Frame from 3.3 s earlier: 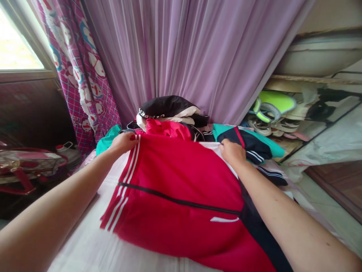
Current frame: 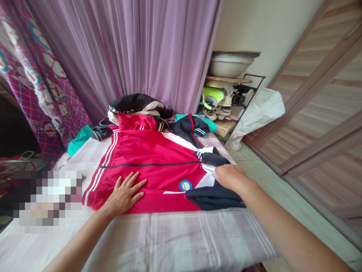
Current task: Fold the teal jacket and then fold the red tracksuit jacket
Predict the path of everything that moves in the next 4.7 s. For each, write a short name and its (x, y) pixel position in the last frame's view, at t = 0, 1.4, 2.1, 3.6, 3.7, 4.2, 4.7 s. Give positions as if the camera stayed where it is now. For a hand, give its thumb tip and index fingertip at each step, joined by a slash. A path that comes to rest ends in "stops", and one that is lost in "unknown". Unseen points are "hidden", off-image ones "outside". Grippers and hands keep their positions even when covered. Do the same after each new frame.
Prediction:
left hand: (142, 192)/(147, 180) (141, 193)/(144, 179) (141, 196)/(145, 181) (110, 148)/(111, 153) (110, 148)/(111, 153) (116, 149)/(115, 155) (112, 147)/(112, 154)
right hand: (209, 173)/(214, 177) (232, 162)/(230, 162) (219, 165)/(220, 168) (199, 143)/(202, 143) (200, 144)/(201, 145) (208, 142)/(210, 143) (206, 144)/(208, 144)

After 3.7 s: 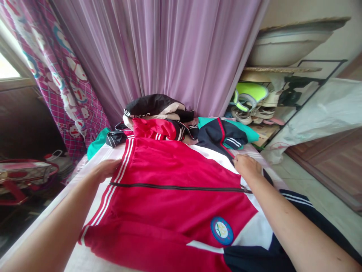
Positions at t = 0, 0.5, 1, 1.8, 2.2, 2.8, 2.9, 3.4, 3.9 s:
red tracksuit jacket with navy sleeves: (180, 195) (183, 194) (185, 192) (176, 188) (170, 189) (181, 193) (179, 193) (180, 190) (181, 196)
left hand: (122, 159)/(123, 164) (128, 160)/(127, 167) (123, 158)/(124, 165) (150, 170)/(153, 160) (155, 178)/(156, 164) (132, 153)/(129, 150) (131, 152)/(129, 153) (134, 149)/(132, 144) (150, 170)/(148, 158)
right hand: (233, 160)/(235, 160) (247, 157)/(249, 159) (243, 161)/(246, 160) (157, 147)/(155, 138) (157, 133)/(156, 128) (214, 153)/(215, 146) (213, 153)/(215, 147) (211, 143)/(211, 142) (196, 160)/(194, 152)

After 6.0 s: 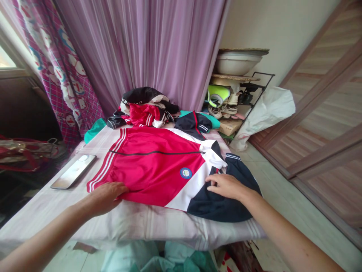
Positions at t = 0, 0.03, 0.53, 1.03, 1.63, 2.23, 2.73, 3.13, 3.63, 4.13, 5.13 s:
red tracksuit jacket with navy sleeves: (164, 166) (164, 166) (163, 167) (163, 157) (160, 157) (158, 158) (160, 160) (161, 158) (160, 159) (162, 159) (165, 158)
left hand: (118, 196)/(128, 194) (116, 196)/(126, 194) (102, 193)/(108, 188) (114, 161)/(118, 157) (112, 171)/(121, 169) (138, 173)/(142, 164) (139, 170)/(140, 164) (119, 156)/(123, 152) (112, 154)/(110, 155) (112, 153)/(110, 153) (119, 154)/(115, 155)
right hand: (210, 189)/(208, 188) (211, 189)/(207, 185) (218, 212)/(208, 202) (207, 157)/(204, 154) (210, 176)/(200, 176) (174, 177)/(169, 169) (183, 164)/(181, 156) (191, 162)/(191, 156) (201, 155)/(200, 152) (205, 151)/(209, 151) (203, 155)/(203, 150)

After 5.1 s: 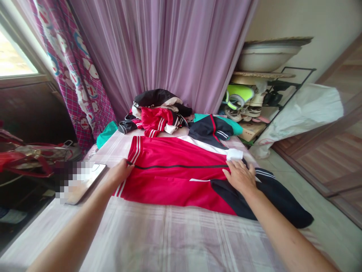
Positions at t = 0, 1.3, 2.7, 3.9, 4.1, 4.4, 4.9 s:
red tracksuit jacket with navy sleeves: (181, 171) (173, 171) (179, 173) (173, 172) stops
left hand: (131, 164)/(126, 165) (146, 157)/(143, 150) (144, 151)/(142, 147) (148, 174)/(147, 165) (148, 174)/(147, 166) (148, 174)/(148, 165) (150, 175)/(151, 167)
right hand: (226, 168)/(226, 162) (184, 133)/(185, 133) (202, 167)/(199, 164) (236, 122)/(238, 114) (221, 140)/(218, 136) (236, 177)/(240, 171) (225, 181)/(219, 174)

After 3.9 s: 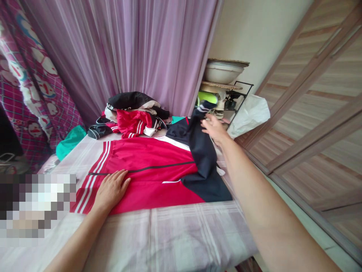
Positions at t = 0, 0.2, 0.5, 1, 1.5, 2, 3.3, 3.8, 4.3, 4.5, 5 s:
left hand: (129, 179)/(127, 171) (129, 180)/(128, 171) (130, 180)/(128, 171) (132, 180)/(133, 172) (118, 193)/(121, 182) (93, 185)/(90, 184) (82, 193)/(84, 193) (90, 188)/(84, 192) (84, 187)/(79, 194) (86, 187)/(83, 192) (94, 180)/(89, 186)
right hand: (206, 124)/(207, 117) (196, 139)/(193, 136) (210, 170)/(212, 164) (201, 174)/(197, 169) (187, 188)/(181, 180) (187, 189)/(181, 180) (215, 172)/(215, 173) (216, 172)/(216, 171) (218, 169)/(220, 171) (217, 170)/(220, 172) (216, 168)/(218, 167)

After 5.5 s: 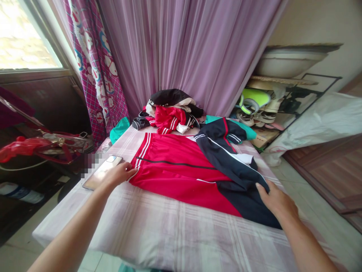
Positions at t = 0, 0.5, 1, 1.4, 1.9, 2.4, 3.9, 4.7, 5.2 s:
red tracksuit jacket with navy sleeves: (189, 170) (188, 170) (185, 171) (185, 170) (184, 170) (179, 170) (185, 169) stops
left hand: (136, 169)/(131, 172) (137, 166)/(132, 170) (131, 164)/(126, 167) (139, 162)/(138, 156) (157, 171)/(153, 160) (157, 172)/(154, 161) (152, 168)/(152, 159) (147, 167)/(144, 158) (148, 165)/(144, 157)
right hand: (258, 182)/(262, 182) (260, 185)/(262, 185) (259, 186)/(263, 186) (247, 174)/(248, 166) (216, 171)/(215, 169) (168, 136)/(167, 134) (222, 197)/(215, 183) (247, 169)/(240, 166) (218, 152)/(215, 149)

